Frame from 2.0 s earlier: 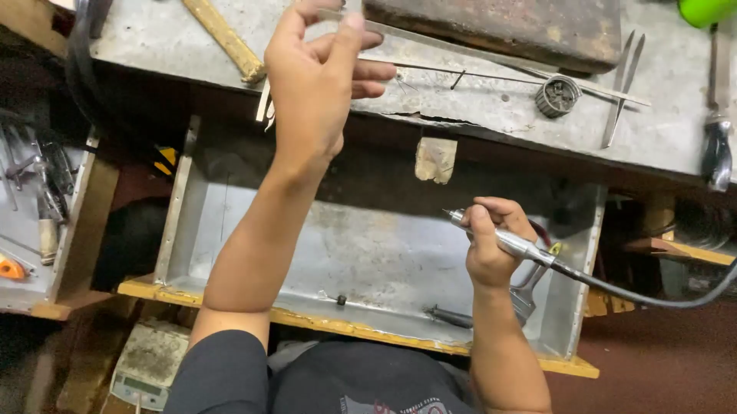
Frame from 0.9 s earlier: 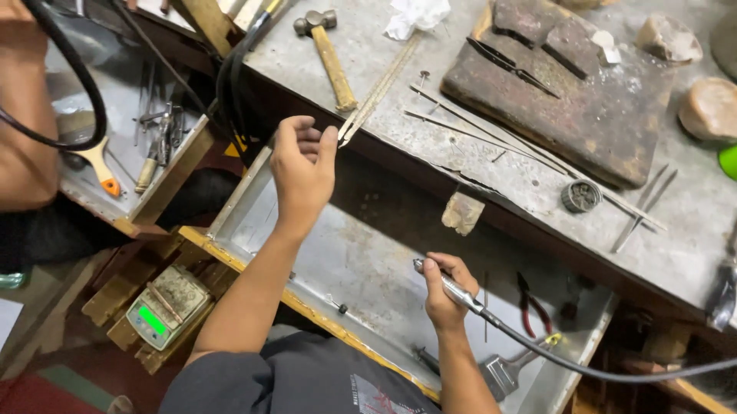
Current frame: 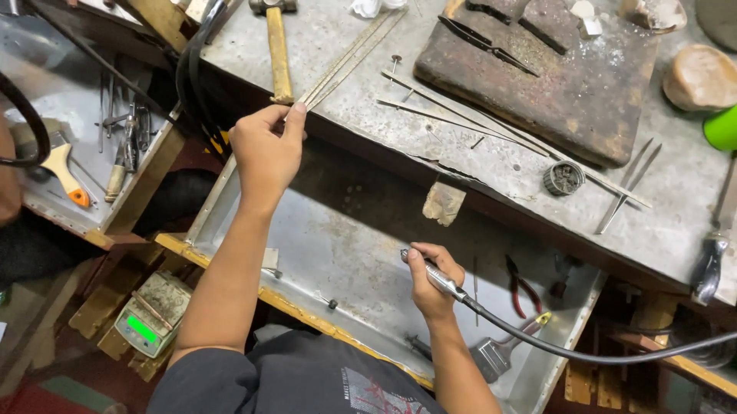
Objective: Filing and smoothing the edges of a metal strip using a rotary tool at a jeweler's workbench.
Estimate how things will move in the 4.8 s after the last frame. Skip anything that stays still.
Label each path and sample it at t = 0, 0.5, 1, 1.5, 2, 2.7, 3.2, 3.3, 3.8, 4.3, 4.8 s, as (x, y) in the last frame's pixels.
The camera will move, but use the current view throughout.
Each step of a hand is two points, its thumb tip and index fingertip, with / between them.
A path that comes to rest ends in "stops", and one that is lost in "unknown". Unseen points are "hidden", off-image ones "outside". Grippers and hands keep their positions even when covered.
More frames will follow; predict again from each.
thin flat metal strip: (343, 60) (309, 56) (377, 89) (418, 157) (415, 146) (417, 168) (369, 91) (341, 74) (339, 79) (349, 91) (349, 91)
left hand: (301, 106)/(303, 120) (266, 96)/(280, 104) (255, 122)/(278, 142) (287, 170)/(303, 184) (284, 164)/(302, 178) (291, 177)/(306, 192) (264, 133)/(288, 147) (264, 124)/(282, 134) (301, 131)/(319, 132) (354, 175)/(363, 168) (386, 201)/(378, 182)

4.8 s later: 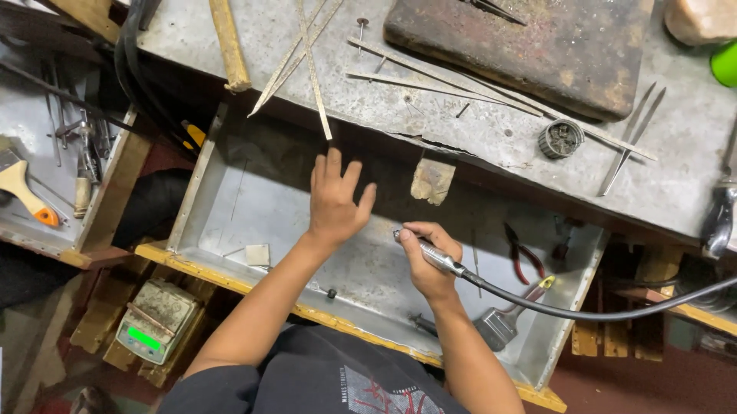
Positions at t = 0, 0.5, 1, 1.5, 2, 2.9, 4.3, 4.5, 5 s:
thin flat metal strip: (312, 67) (305, 51) (292, 74) stops
thin flat metal strip: (443, 78) (443, 78) (443, 78) (443, 78) (443, 78) (455, 79) (420, 176) stops
left hand: (371, 184)/(359, 165) (351, 143)/(332, 102) (415, 159)/(403, 114) (432, 172)/(428, 145) (389, 89)/(401, 73) (363, 70)/(380, 71) (389, 165)/(385, 169) stops

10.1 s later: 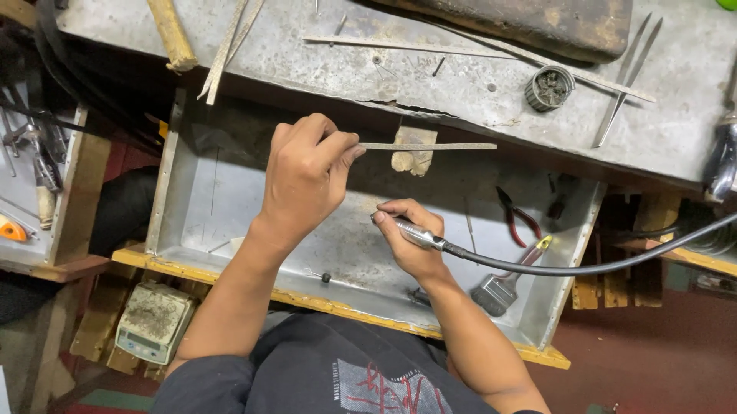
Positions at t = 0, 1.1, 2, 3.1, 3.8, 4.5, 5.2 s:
thin flat metal strip: (229, 41) (229, 41) (229, 41) (229, 41) (229, 41) outside (272, 135)
thin flat metal strip: (397, 146) (407, 52) stops
thin flat metal strip: (553, 64) (548, 63) (536, 78) (483, 39) (415, 62) stops
left hand: (359, 144)/(357, 145) (481, 45)/(463, 70) (520, 70)/(494, 67) (442, 22)/(422, 24) (372, 167)/(385, 121) (223, 35)/(206, 42) (248, 152)/(269, 142)

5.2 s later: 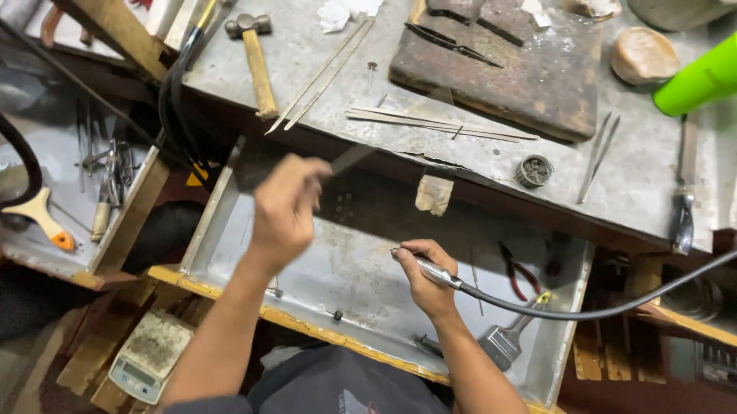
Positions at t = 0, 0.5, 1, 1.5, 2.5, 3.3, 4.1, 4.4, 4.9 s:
silver rotary tool handpiece: (430, 270) (469, 283) (448, 311) (437, 317) (457, 369) (620, 210) (616, 193) (624, 194) (482, 246)
thin flat metal strip: (334, 168) (388, 257) (364, 293) (353, 297) (368, 303) (360, 280) (364, 276) (367, 266) (374, 212)
left hand: (316, 178)/(333, 172) (342, 260)/(354, 264) (334, 296)/(339, 296) (326, 300)/(337, 288) (351, 308)/(358, 304) (349, 284)/(356, 281) (353, 282)/(361, 279) (358, 271)/(366, 267) (383, 209)/(398, 191)
right hand: (397, 249)/(400, 245) (444, 250)/(458, 246) (420, 283)/(425, 286) (406, 294)/(411, 295) (436, 340)/(436, 332) (575, 169)/(583, 180) (565, 158)/(575, 178) (584, 157)/(594, 172) (446, 229)/(474, 217)

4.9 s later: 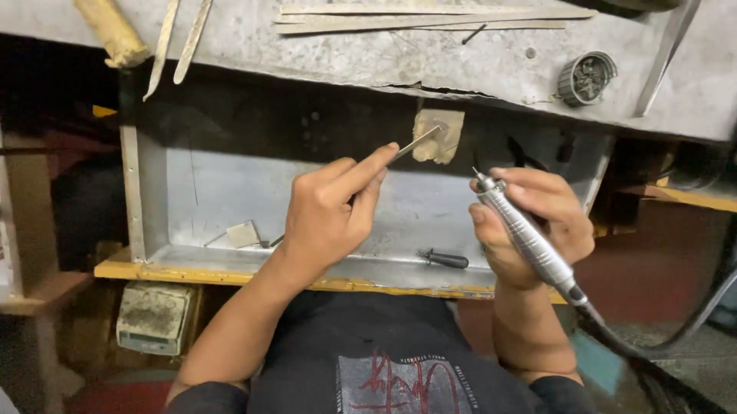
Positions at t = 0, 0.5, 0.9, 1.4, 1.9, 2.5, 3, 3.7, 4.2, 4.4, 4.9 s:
silver rotary tool handpiece: (527, 236) (462, 212) (463, 209) (458, 205) stops
thin flat metal strip: (363, 179) (339, 188) stops
left hand: (373, 171)/(392, 147) (369, 169)/(392, 144) (383, 159)/(400, 137) stops
right hand: (472, 207)/(515, 191) (415, 182)/(446, 166) (422, 179)/(458, 163) (419, 177)/(452, 164) (418, 176)/(451, 166) (418, 177)/(451, 165) (417, 176)/(453, 167) (418, 174)/(452, 166) (419, 178)/(454, 167) (419, 178)/(454, 167) (417, 171)/(455, 166)

